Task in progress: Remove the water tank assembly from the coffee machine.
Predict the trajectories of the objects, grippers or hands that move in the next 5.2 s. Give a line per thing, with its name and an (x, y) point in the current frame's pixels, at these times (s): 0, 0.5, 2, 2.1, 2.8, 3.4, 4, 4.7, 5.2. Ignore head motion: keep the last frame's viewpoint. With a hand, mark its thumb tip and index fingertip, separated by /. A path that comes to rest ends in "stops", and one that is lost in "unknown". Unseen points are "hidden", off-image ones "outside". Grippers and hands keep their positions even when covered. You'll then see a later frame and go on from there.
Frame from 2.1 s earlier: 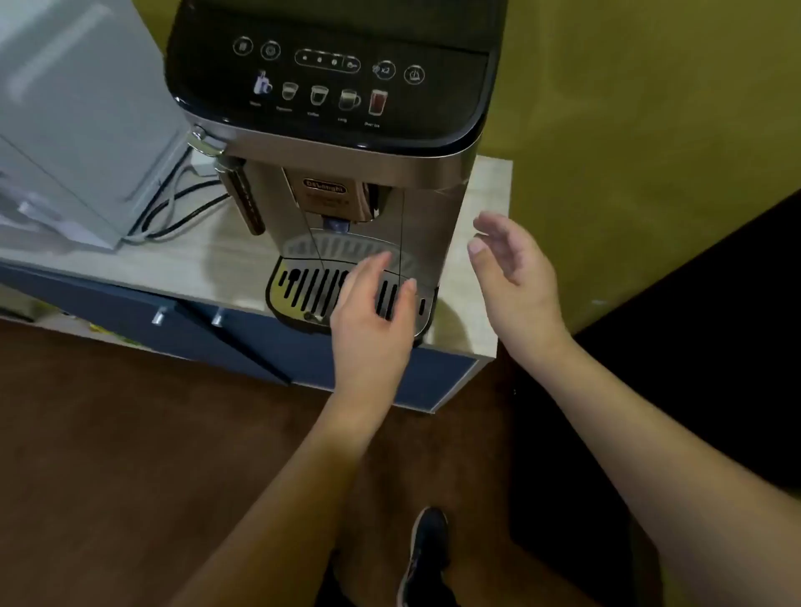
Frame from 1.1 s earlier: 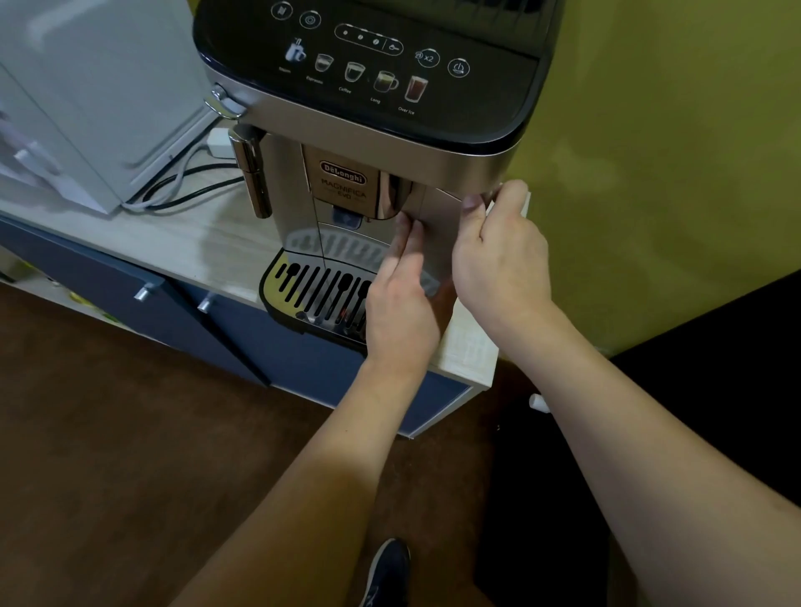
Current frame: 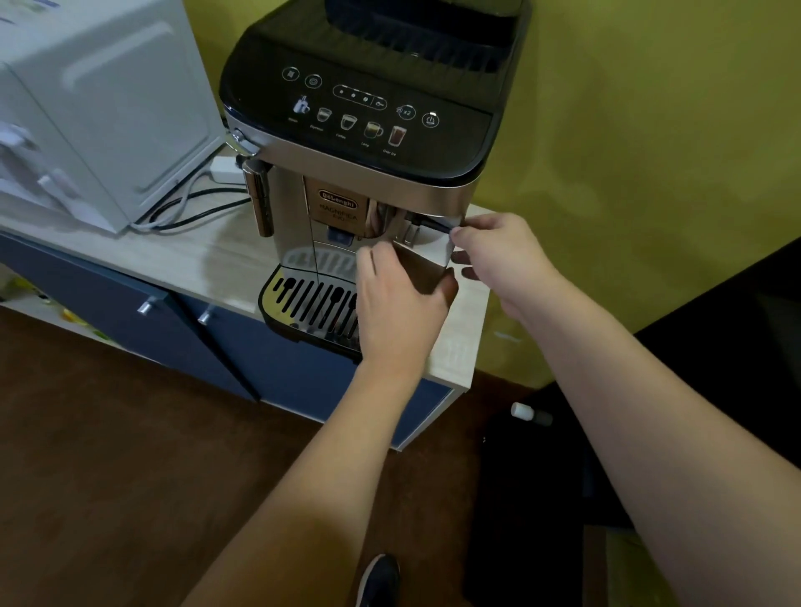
clear water tank with silver front: (425, 265) (424, 269) (399, 345) (403, 358) (540, 360) (509, 268) (491, 283) stops
long clear plastic tank lid: (428, 227) (427, 234) (416, 293) (420, 302) (577, 320) (532, 232) (535, 213) outside hidden
left hand: (448, 278)/(396, 251) (445, 278)/(392, 248) (418, 423)/(378, 392) (429, 449)/(386, 408) (580, 480)/(503, 381) (542, 338)/(492, 295) (541, 214)/(522, 217) (663, 7)/(656, 28) outside
right hand: (453, 230)/(443, 232) (446, 240)/(434, 248) (405, 329)/(410, 335) (406, 340)/(411, 348) (548, 373)/(582, 400) (521, 275)/(513, 269) (556, 216)/(554, 218) outside unknown

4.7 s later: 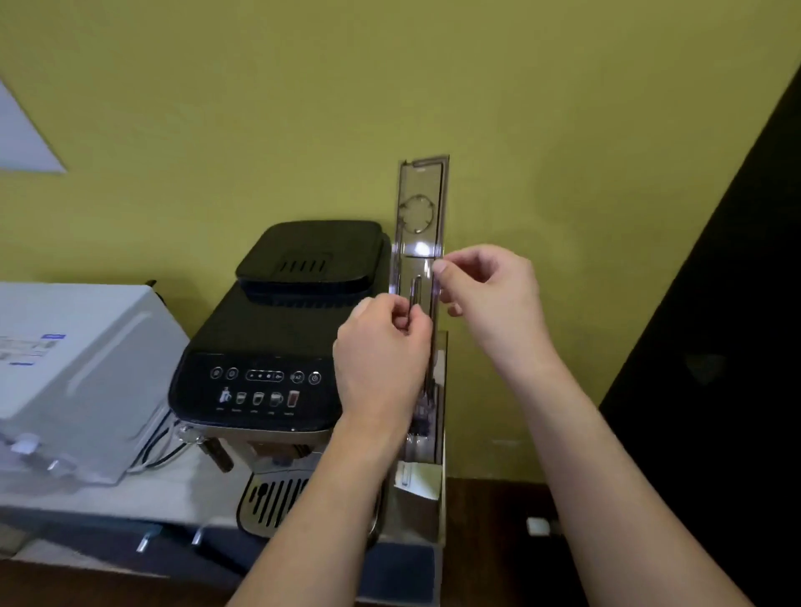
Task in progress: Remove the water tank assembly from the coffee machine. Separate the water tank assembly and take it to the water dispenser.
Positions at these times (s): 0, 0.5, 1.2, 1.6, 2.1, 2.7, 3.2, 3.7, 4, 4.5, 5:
clear water tank with silver front: (425, 419) (425, 419) (425, 419) (425, 419) (425, 419) (426, 411) (434, 416) (455, 491) (478, 606) outside outside
long clear plastic tank lid: (417, 263) outside (187, 437) (206, 450) (182, 470) (182, 470) (182, 470) (182, 470) (182, 470) (182, 470) hidden
left hand: (415, 307)/(416, 318) (15, 218)/(14, 215) (153, 451)/(149, 463) (178, 452)/(183, 454) (214, 529)/(230, 516) (440, 478)/(404, 440) (439, 468)/(397, 448) (406, 571)/(382, 498) outside/(405, 578) outside outside
right hand: (436, 263)/(438, 271) outside (189, 448)/(188, 455) (222, 462)/(211, 462) (272, 575)/(270, 567) (477, 473)/(456, 411) (447, 430)/(405, 408) (452, 549)/(431, 470) outside/(466, 565) outside outside

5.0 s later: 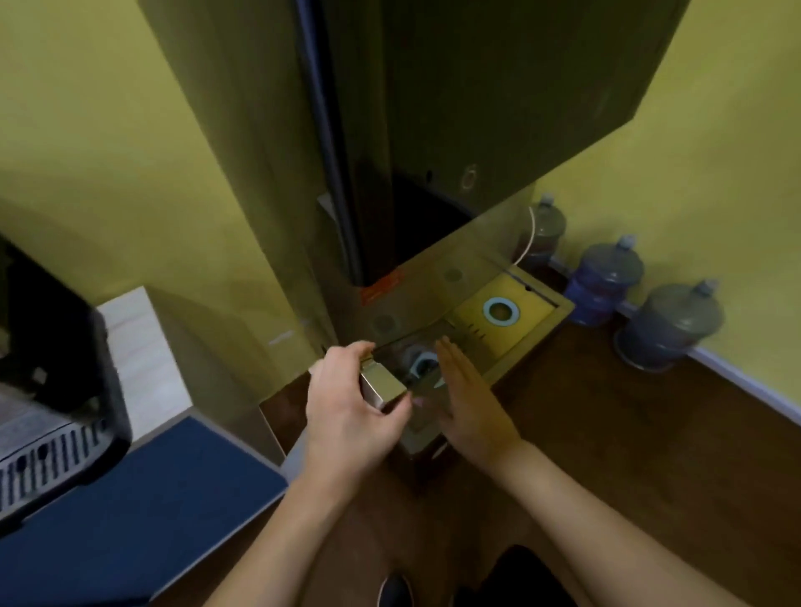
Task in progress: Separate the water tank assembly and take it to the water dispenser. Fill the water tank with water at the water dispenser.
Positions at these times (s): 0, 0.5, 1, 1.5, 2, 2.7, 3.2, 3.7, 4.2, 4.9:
clear water tank with silver front: (407, 375) (405, 358) (403, 361) (387, 351) (405, 350) (525, 292) (541, 265) (533, 235) stops
left hand: (416, 393)/(374, 343) (495, 338)/(464, 292) (499, 325)/(483, 289) (496, 326)/(482, 288) (489, 323)/(468, 283) (570, 276)/(519, 247) (578, 268)/(528, 255) (576, 230)/(522, 220) stops
right hand: (414, 397)/(438, 339) (475, 375)/(475, 342) (471, 380)/(457, 340) (466, 399)/(446, 355) (479, 371)/(470, 326) (567, 260)/(567, 255) (590, 227)/(577, 218) (606, 167)/(604, 105) (598, 167)/(606, 100) (599, 170)/(607, 98)

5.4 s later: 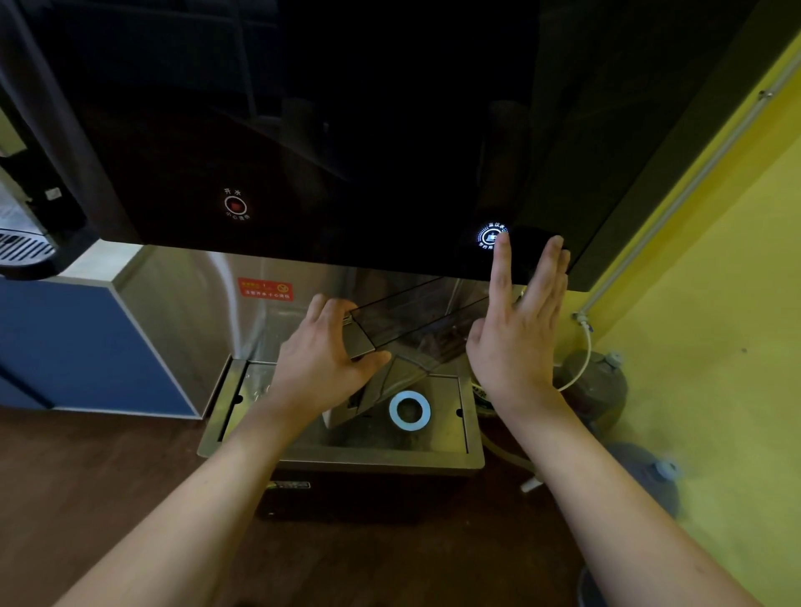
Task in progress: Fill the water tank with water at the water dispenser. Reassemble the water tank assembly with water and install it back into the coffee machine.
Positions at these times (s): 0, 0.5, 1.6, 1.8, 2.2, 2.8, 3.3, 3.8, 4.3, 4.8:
clear water tank with silver front: (411, 340) (410, 341) (314, 376) (201, 388) outside outside (82, 183) (100, 183) (71, 232) (71, 232)
left hand: (392, 351)/(355, 305) (392, 350)/(356, 303) (256, 407)/(238, 345) (88, 426)/(91, 360) outside outside (55, 198)/(16, 186) (77, 194)/(38, 180) outside outside
right hand: (487, 314)/(511, 236) (492, 310)/(518, 233) (301, 386)/(293, 313) (168, 402)/(166, 324) outside outside (93, 185)/(95, 152) (112, 191)/(100, 152) outside outside

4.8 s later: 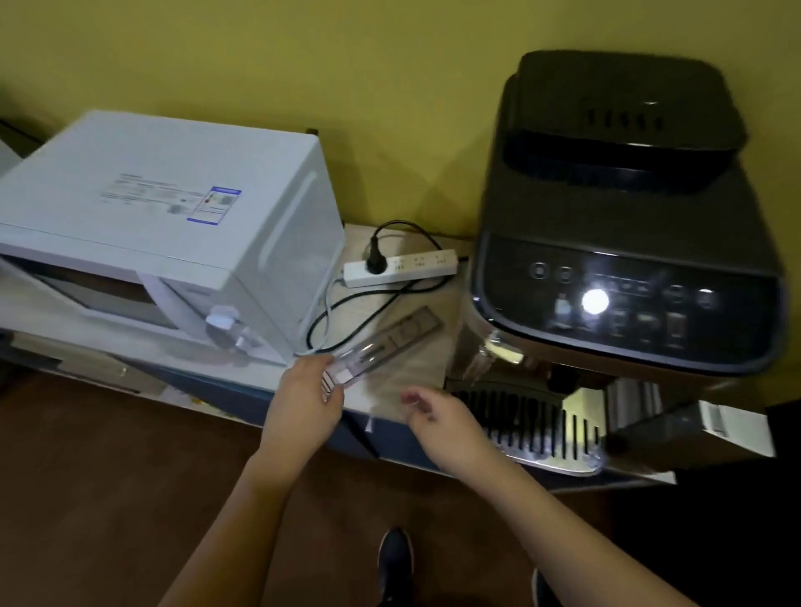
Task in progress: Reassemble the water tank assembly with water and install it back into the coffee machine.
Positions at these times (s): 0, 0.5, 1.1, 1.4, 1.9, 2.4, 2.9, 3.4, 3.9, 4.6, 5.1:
clear water tank with silver front: (688, 432) (688, 432) (688, 432) (688, 432) (688, 432) (688, 432) (688, 432) (688, 432) (689, 338) outside (703, 585)
long clear plastic tank lid: (382, 347) (372, 344) (384, 98) outside outside (733, 290) (725, 300) (715, 304) (711, 309) outside (740, 572)
left hand: (338, 386)/(332, 358) (344, 383)/(330, 353) (357, 244)/(306, 207) (619, 192)/(524, 125) outside (766, 365)/(714, 311) (763, 382)/(713, 343) (755, 378)/(708, 344) (763, 391)/(716, 347) outside outside
right hand: (409, 409)/(396, 394) (366, 361)/(358, 367) (361, 201)/(376, 133) outside outside (755, 301)/(743, 307) (742, 314)/(741, 305) (733, 320)/(725, 314) (714, 315)/(707, 328) outside (748, 587)/outside

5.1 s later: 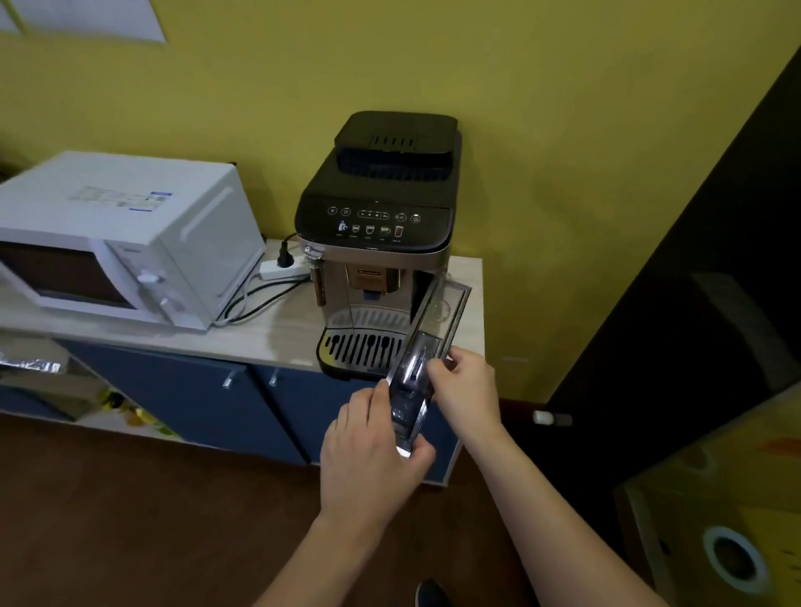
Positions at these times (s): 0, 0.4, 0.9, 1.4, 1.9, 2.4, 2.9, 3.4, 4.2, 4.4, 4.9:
clear water tank with silver front: (421, 373) (431, 349) (428, 330) (425, 329) (429, 330) (434, 326) (435, 322) (435, 324) (443, 308) (441, 306) (428, 313)
long clear plastic tank lid: (425, 350) (429, 332) (424, 317) (422, 315) (422, 318) (426, 308) (427, 306) (426, 306) (427, 292) stops
left hand: (421, 439)/(390, 385) (437, 394)/(392, 348) (439, 361)/(396, 328) (435, 359)/(400, 331) (436, 364)/(401, 337) (445, 343)/(410, 320) (444, 340)/(414, 328) (446, 341)/(414, 322) (448, 309)/(417, 294) (448, 303)/(414, 289) (439, 324)/(404, 327)
right hand: (432, 360)/(428, 375) (432, 340)/(437, 354) (432, 310)/(442, 328) (438, 309)/(432, 321) (431, 319)/(423, 312) (435, 308)/(438, 293) (433, 307)/(429, 293) (433, 306)/(438, 288) (437, 279)/(442, 265) (439, 275)/(445, 263) (438, 290)/(430, 291)

